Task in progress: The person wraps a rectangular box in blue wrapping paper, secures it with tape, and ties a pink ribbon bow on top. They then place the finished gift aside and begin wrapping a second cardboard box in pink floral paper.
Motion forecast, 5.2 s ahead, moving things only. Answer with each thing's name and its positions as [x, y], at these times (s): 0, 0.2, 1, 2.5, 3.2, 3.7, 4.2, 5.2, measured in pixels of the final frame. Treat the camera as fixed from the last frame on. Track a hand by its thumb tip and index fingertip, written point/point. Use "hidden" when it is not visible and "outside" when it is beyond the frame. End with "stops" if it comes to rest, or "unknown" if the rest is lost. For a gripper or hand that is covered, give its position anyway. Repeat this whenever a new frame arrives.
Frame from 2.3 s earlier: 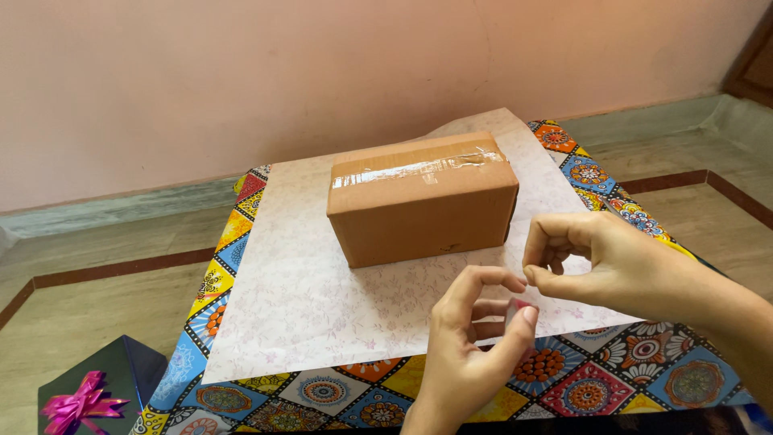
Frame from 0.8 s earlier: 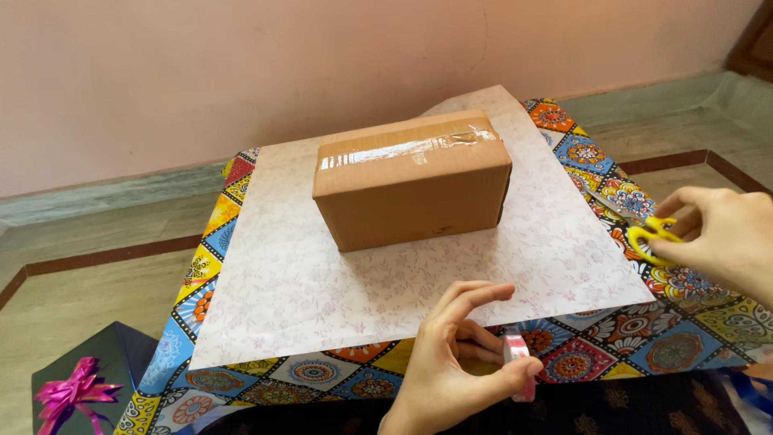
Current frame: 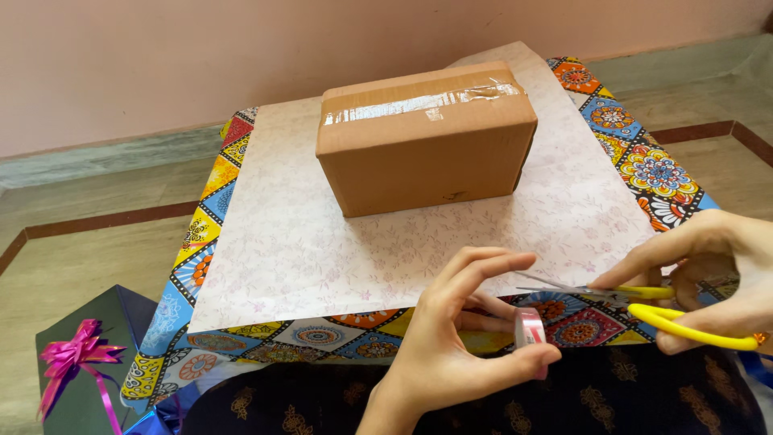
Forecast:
yellow-handled scissors: [640, 302] [651, 306] [662, 309] [697, 205] stops
roll of clear tape: [530, 337] [545, 342] [558, 347] [673, 336] [726, 310] [710, 301] [710, 301] hidden
piece of clear tape: hidden hidden hidden [670, 275] [698, 235] [682, 230] [613, 226] hidden
left hand: [552, 357]/[533, 262] [568, 374]/[555, 272] [566, 318]/[573, 269] [718, 336]/[667, 244] outside/[688, 201] [756, 317]/[691, 218] [622, 297]/[603, 206] [406, 298]/[405, 292]
right hand: [659, 343]/[609, 292] [664, 336]/[610, 295] [675, 330]/[622, 301] [671, 304]/[663, 300] [699, 277]/[697, 260] [693, 243]/[688, 228] [641, 242]/[627, 234] [524, 294]/[495, 216]

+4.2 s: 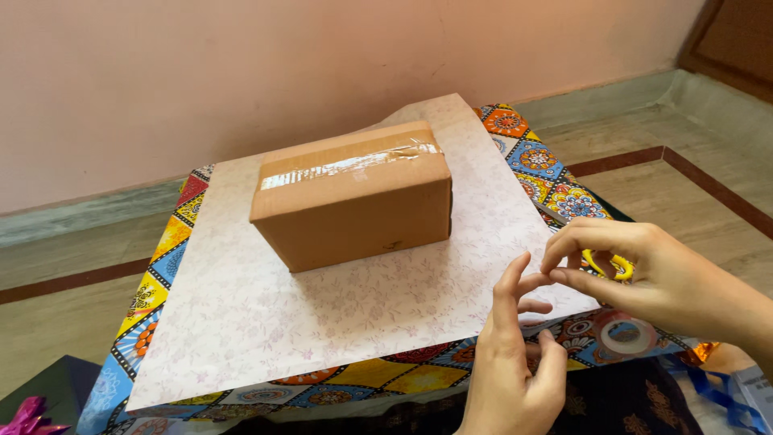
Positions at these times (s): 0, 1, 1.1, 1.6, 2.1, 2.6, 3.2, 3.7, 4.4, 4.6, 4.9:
pink floral wrapping paper: [356, 275] [351, 284] [359, 283] [379, 249] [378, 231] [372, 218] [374, 218] [366, 219] stops
piece of clear tape: [539, 267] hidden hidden hidden hidden hidden hidden hidden [351, 176] stops
left hand: [546, 337]/[522, 252] [349, 351]/[348, 345] [345, 342]/[342, 334] [321, 262]/[310, 254] [314, 227]/[309, 217] [304, 197]/[303, 190] [313, 193]/[306, 191] stops
right hand: [562, 281]/[552, 274] [463, 338]/[429, 265] [465, 323]/[431, 262] [439, 245]/[410, 192] [430, 199]/[406, 143] [415, 173]/[403, 126] [423, 164]/[405, 118] [485, 133]/[464, 98] [388, 168]/[360, 168] [385, 169]/[360, 169] [365, 172]/[360, 168]

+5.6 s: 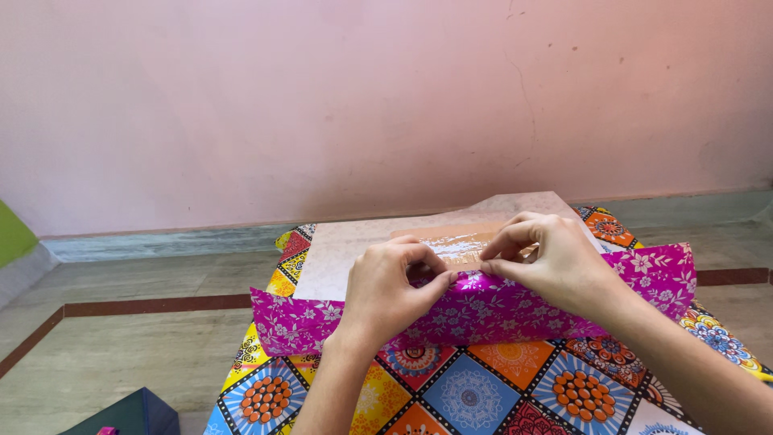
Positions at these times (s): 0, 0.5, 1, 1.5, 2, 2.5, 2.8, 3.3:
pink floral wrapping paper: [471, 309] [472, 310] [471, 308] [475, 310] [475, 304] [473, 306] [481, 308] [476, 329]
brown cardboard box: [463, 250] [463, 250] [463, 250] [463, 250] [463, 250] [463, 250] [490, 254] [489, 270]
left hand: [449, 276]/[440, 273] [446, 274]/[436, 262] [443, 273]/[435, 267] [422, 282]/[391, 235] [371, 280]/[370, 289] [375, 269]/[361, 242] [445, 322]/[433, 214] [428, 338]/[425, 251]
right hand: [483, 263]/[485, 253] [478, 265]/[487, 254] [476, 251]/[491, 234] [549, 309]/[540, 228] [581, 257]/[575, 260] [572, 264]/[566, 242] [547, 321]/[533, 223] [541, 322]/[528, 245]

